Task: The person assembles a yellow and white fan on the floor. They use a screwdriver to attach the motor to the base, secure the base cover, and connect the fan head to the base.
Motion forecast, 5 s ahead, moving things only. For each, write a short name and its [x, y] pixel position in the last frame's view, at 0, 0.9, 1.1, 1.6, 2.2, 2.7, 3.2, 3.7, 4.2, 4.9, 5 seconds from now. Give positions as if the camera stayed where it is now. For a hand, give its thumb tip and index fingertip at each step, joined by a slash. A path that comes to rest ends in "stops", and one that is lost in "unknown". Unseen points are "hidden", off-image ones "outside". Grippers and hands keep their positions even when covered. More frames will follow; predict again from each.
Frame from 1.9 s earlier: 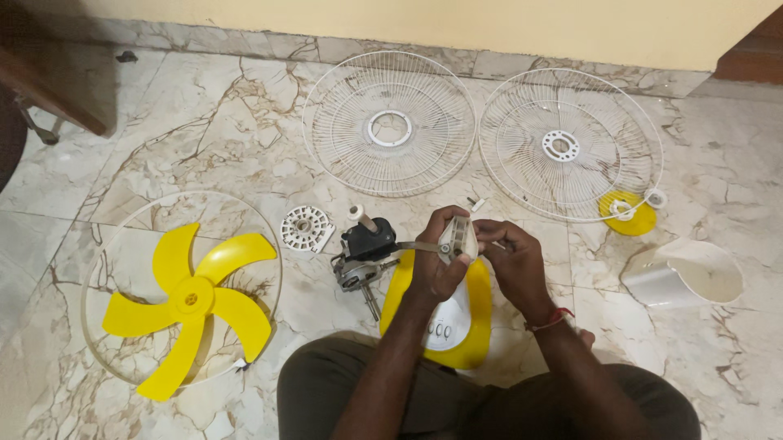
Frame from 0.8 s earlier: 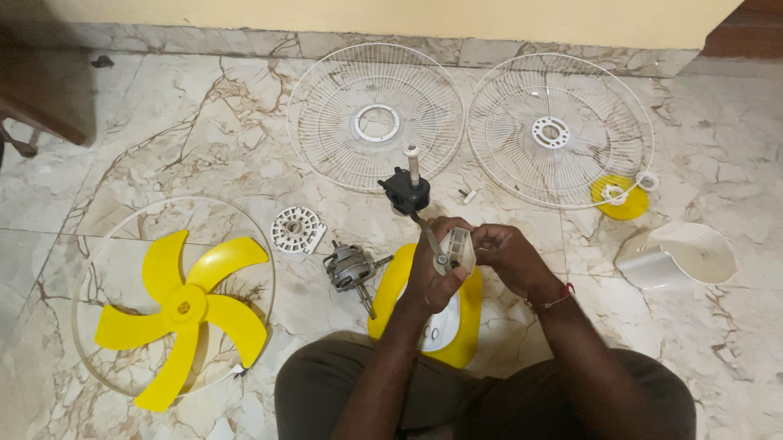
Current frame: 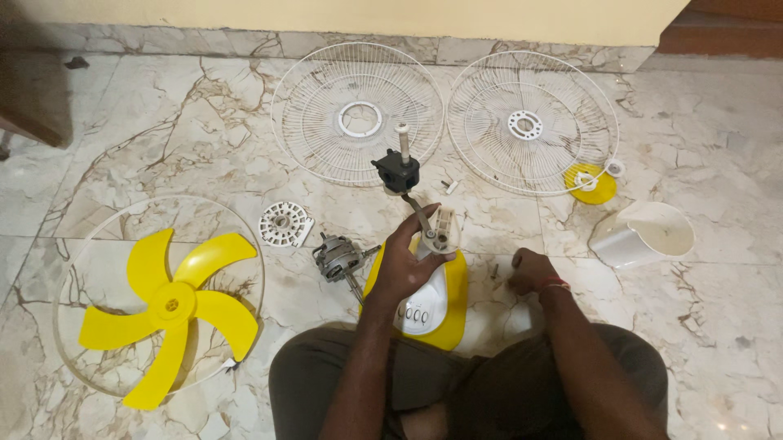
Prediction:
yellow and white fan base: [420, 293] [420, 283] [420, 283] [420, 283] [420, 284] [411, 283] [417, 286] [437, 288] stops
cream fan neck joint with black gearbox: [420, 205] [427, 199] [427, 199] [427, 199] [446, 202] [446, 201] [433, 202] [438, 201] stops
small cream plastic knob: hidden [438, 285] [418, 271] [426, 226] [438, 229] hidden hidden hidden hidden hidden hidden
left hand: [456, 259]/[438, 208] [437, 284]/[443, 284] [420, 268]/[423, 262] [426, 229]/[424, 220] [437, 234]/[436, 222] [440, 241]/[435, 224] [461, 254]/[431, 222] [451, 241]/[440, 225] [449, 244]/[443, 229] [457, 256]/[443, 229] [460, 254]/[444, 231]
right hand: [509, 281]/[515, 266] [444, 288]/[442, 280] [471, 259]/[475, 244] [504, 253]/[508, 245] [488, 224]/[480, 219] [488, 227]/[481, 216] [478, 234]/[475, 228] [483, 240]/[487, 236] stops

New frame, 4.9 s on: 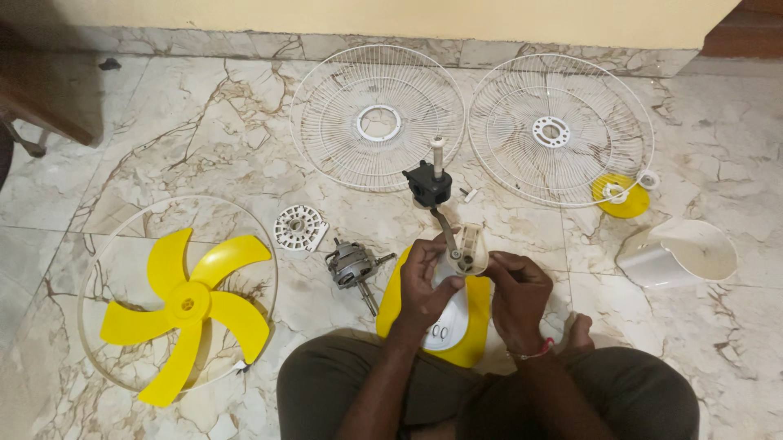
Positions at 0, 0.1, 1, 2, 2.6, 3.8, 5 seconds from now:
yellow and white fan base: [438, 306] [438, 305] [442, 305] [440, 307] [471, 336] [492, 347] [497, 347]
cream fan neck joint with black gearbox: [448, 220] [448, 219] [438, 224] [438, 224] [303, 260] [355, 260] [355, 257]
metal bolt: hidden hidden [488, 258] [490, 258] [450, 310] [452, 278] [448, 289]
left hand: [462, 276]/[447, 247] [465, 273]/[449, 248] [466, 285]/[460, 225] [470, 279]/[456, 228] [318, 295]/[381, 232] [383, 296]/[426, 237] [335, 311]/[426, 251]
right hand: [490, 263]/[495, 257] [492, 262]/[496, 254] [488, 263]/[494, 255] [489, 263]/[495, 258] [464, 321]/[471, 303] [463, 293]/[471, 281] [463, 301]/[475, 292]

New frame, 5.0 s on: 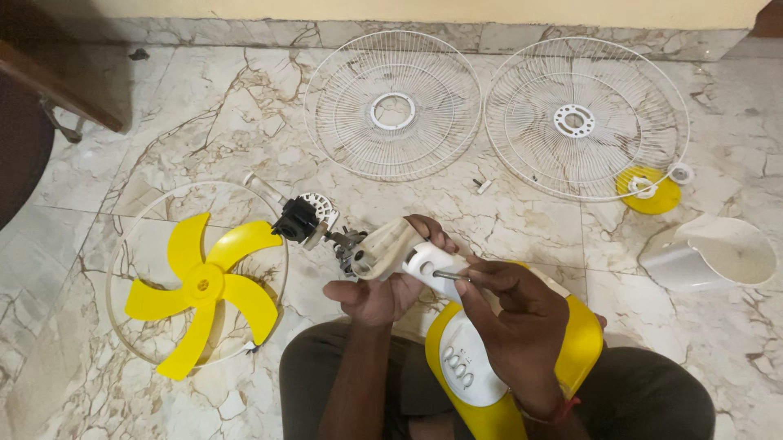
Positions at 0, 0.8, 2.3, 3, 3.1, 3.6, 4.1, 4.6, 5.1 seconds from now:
yellow and white fan base: [495, 336] [503, 334] [481, 270] stops
cream fan neck joint with black gearbox: [347, 238] [351, 247] [497, 170] [549, 161] [554, 163] [565, 181] [563, 182] [525, 186] [510, 189]
metal bolt: [449, 276] [448, 280] [549, 199] hidden hidden hidden hidden hidden [545, 219]
left hand: [327, 291]/[424, 235] [351, 291]/[422, 239] [464, 199]/[486, 183] [468, 209]/[473, 200] [462, 209]/[466, 199] [483, 226]/[479, 212] [483, 229]/[482, 218] [481, 229]/[483, 221] [487, 238]/[479, 211]
right hand: [463, 288]/[475, 280] [459, 294]/[472, 283] [514, 208]/[535, 202] [545, 209]/[551, 173] [551, 211]/[555, 172] [528, 214]/[545, 177] [520, 217]/[536, 183] [511, 229]/[524, 218] [509, 230]/[525, 221]

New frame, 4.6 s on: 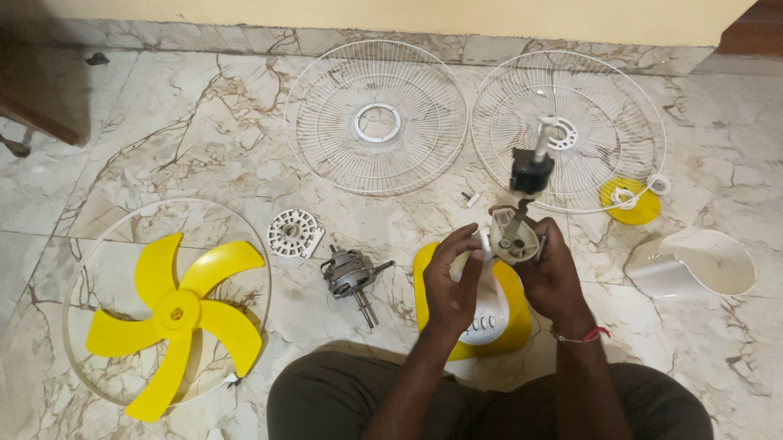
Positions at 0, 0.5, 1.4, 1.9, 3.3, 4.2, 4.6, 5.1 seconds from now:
yellow and white fan base: [477, 299] [474, 298] [442, 318] [443, 334] outside outside outside outside
cream fan neck joint with black gearbox: [521, 208] [505, 211] [427, 229] [394, 233] [443, 322] [450, 322] [428, 316] [400, 318]
metal bolt: hidden [541, 241] [481, 265] [480, 273] [556, 416] [532, 386] [544, 371] [521, 381]
left hand: [479, 254]/[480, 245] [486, 264]/[477, 236] [439, 248]/[459, 240] [443, 265]/[438, 224] [429, 334]/[505, 364] [444, 339]/[503, 369] [405, 337]/[485, 348] [381, 378]/[464, 325]
right hand: [508, 251]/[520, 241] [506, 253]/[521, 243] [444, 272]/[471, 269] [432, 272]/[470, 262] [560, 416]/[585, 406] [538, 396]/[553, 367] [550, 377]/[560, 365] [523, 385]/[531, 379]

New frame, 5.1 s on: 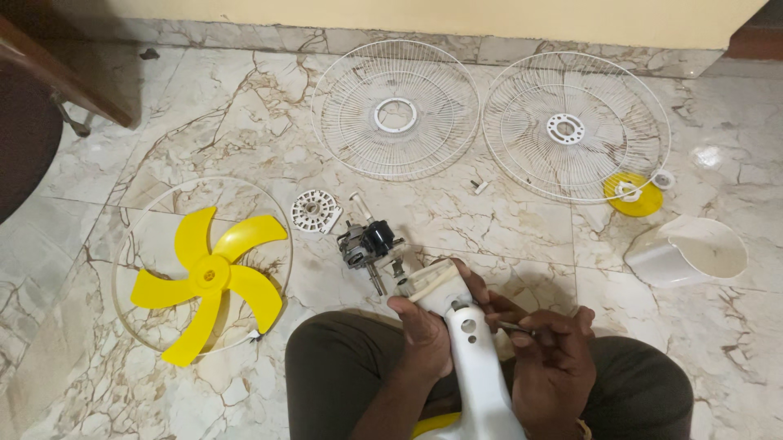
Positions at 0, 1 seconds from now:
metal bolt: [514, 328] [540, 322]
left hand: [389, 310]/[465, 277] [411, 294]/[482, 269]
right hand: [516, 331]/[522, 325] [561, 329]/[557, 325]

